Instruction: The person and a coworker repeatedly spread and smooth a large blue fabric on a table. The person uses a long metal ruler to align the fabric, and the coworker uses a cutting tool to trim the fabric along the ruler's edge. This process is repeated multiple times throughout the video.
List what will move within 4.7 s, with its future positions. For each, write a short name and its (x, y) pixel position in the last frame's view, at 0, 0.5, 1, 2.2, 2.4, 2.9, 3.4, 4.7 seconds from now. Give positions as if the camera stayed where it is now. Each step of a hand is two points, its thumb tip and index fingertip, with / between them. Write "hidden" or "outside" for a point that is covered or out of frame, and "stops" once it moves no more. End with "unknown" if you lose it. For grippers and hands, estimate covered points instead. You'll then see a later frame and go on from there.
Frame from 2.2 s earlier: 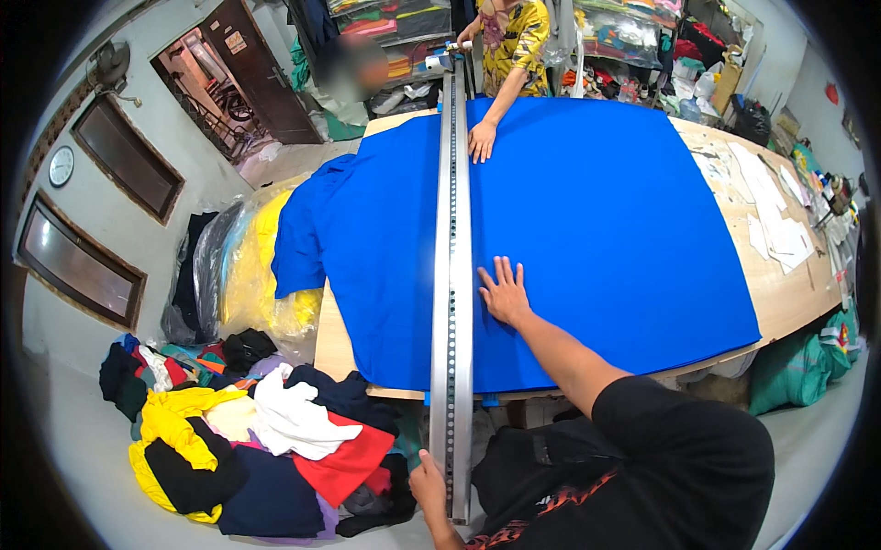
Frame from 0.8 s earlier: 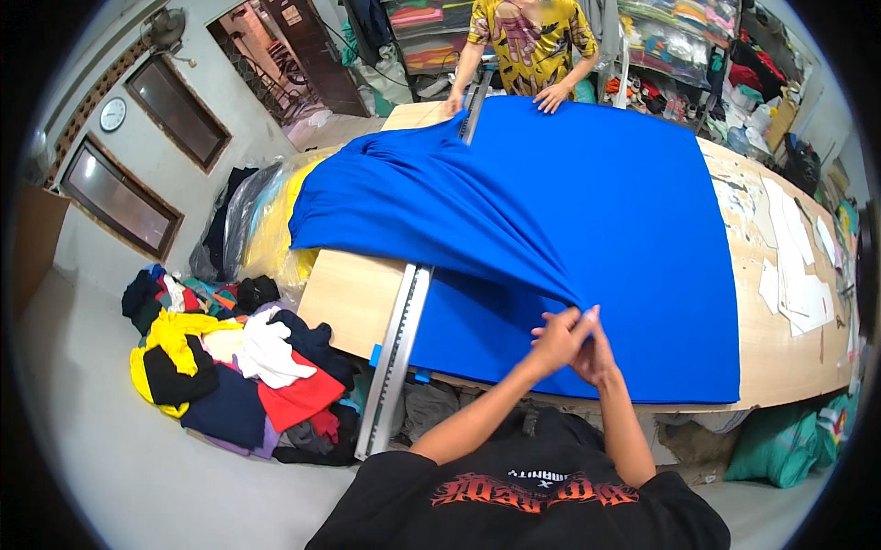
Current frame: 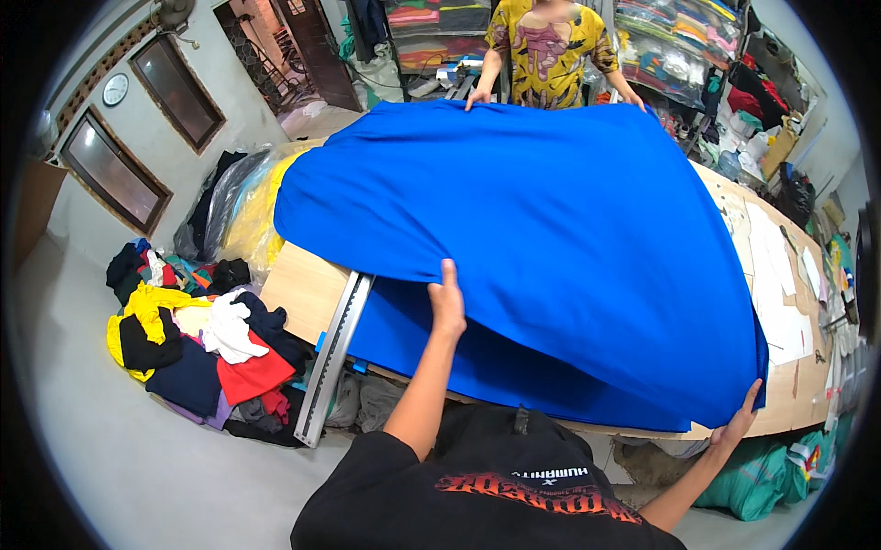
large blue fabric: (516, 234) (509, 227) (525, 231) (555, 271) (558, 270) (564, 283) (557, 280) (550, 277)
left hand: (448, 263)/(456, 262) (494, 291)/(495, 302) (413, 319)/(424, 320) (367, 349)/(371, 352) (371, 334)/(373, 341) (341, 335)/(343, 332) (354, 352)/(355, 359) (349, 352)/(353, 359)
right hand: (759, 381)/(750, 372) (735, 349)/(723, 347) (712, 400)/(705, 402) (690, 415)/(684, 419) (688, 416)/(685, 421) (711, 410)/(709, 414) (693, 416)/(692, 424) (695, 418)/(695, 424)

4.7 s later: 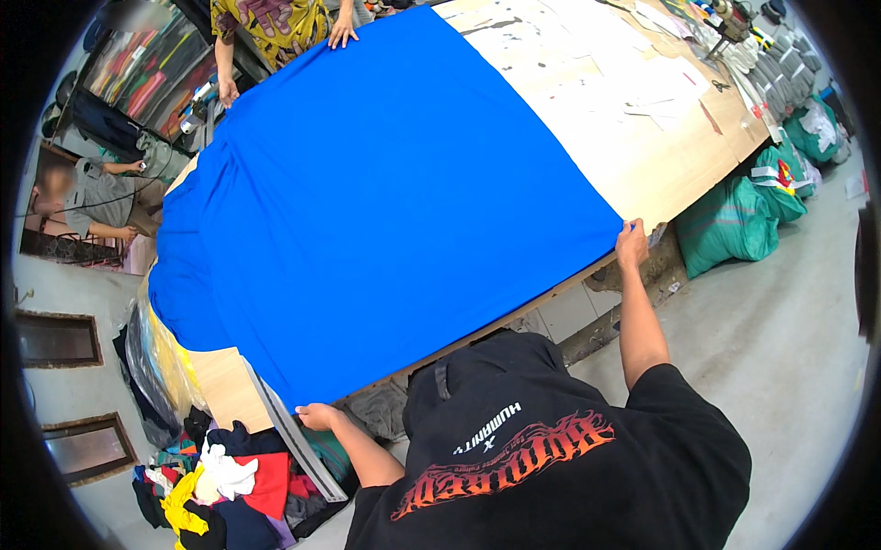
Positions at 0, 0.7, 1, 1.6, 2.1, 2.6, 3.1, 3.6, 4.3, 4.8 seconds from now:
large blue fabric: (385, 206) (393, 202) (394, 202) (380, 198) (380, 198) (380, 198) (380, 198) (339, 219) (342, 215) (325, 230)
left hand: (294, 410)/(305, 410) (289, 408)/(298, 409) (295, 408)/(301, 412) (350, 328)/(330, 325) (350, 331)/(332, 329) (351, 333)/(333, 331) (350, 330)/(333, 325) (247, 361)/(245, 365) (235, 353)/(243, 352) (232, 409)/(240, 409)
right hand: (626, 221)/(631, 226) (627, 223)/(631, 227) (621, 225)/(626, 229) (570, 216)/(582, 197) (508, 141)/(512, 121) (519, 106)/(533, 98) (443, 286)/(436, 259) (467, 293)/(470, 267) (459, 314)/(470, 289) unknown

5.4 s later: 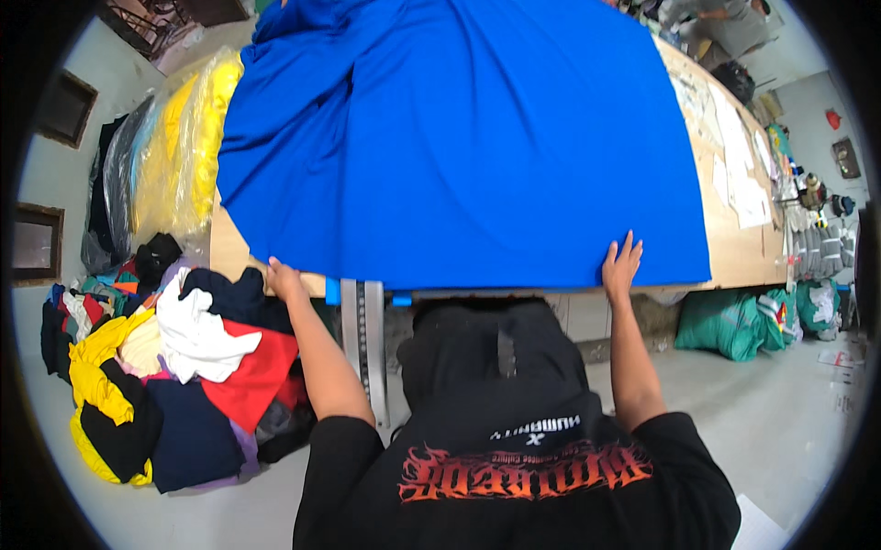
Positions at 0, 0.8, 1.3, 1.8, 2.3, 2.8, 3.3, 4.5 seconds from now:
large blue fabric: (461, 144) (454, 128) (451, 116) (475, 119) (483, 125) (488, 140) (481, 148) (485, 111)
left hand: (269, 258)/(274, 258) (261, 269)/(267, 270) (269, 262)/(277, 266) (263, 279)/(271, 283) (250, 272)/(254, 274) (253, 272)/(255, 279) (261, 268)/(271, 273) (475, 217)/(468, 194)

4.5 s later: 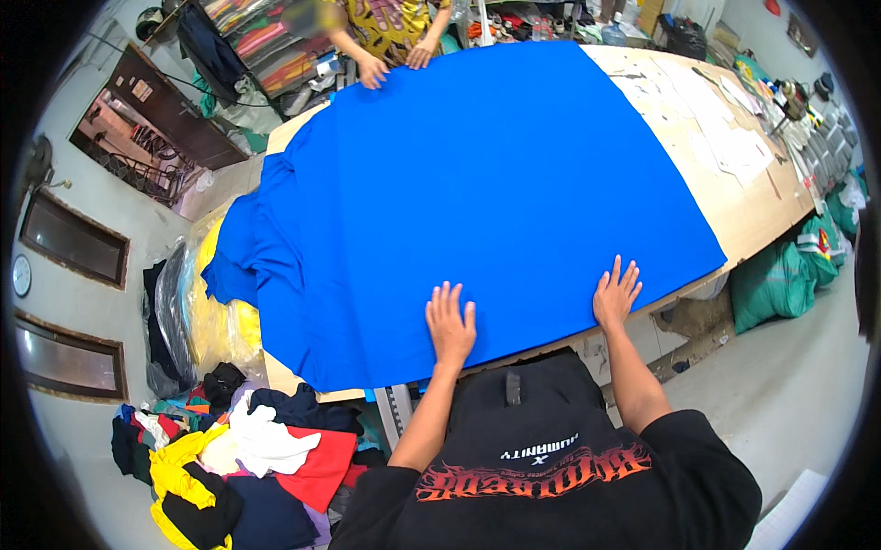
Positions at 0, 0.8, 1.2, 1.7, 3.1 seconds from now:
right hand: (607, 275)/(621, 256) (601, 279)/(616, 260) (633, 253)/(642, 234) (635, 252)/(643, 235) (515, 302)/(509, 275)

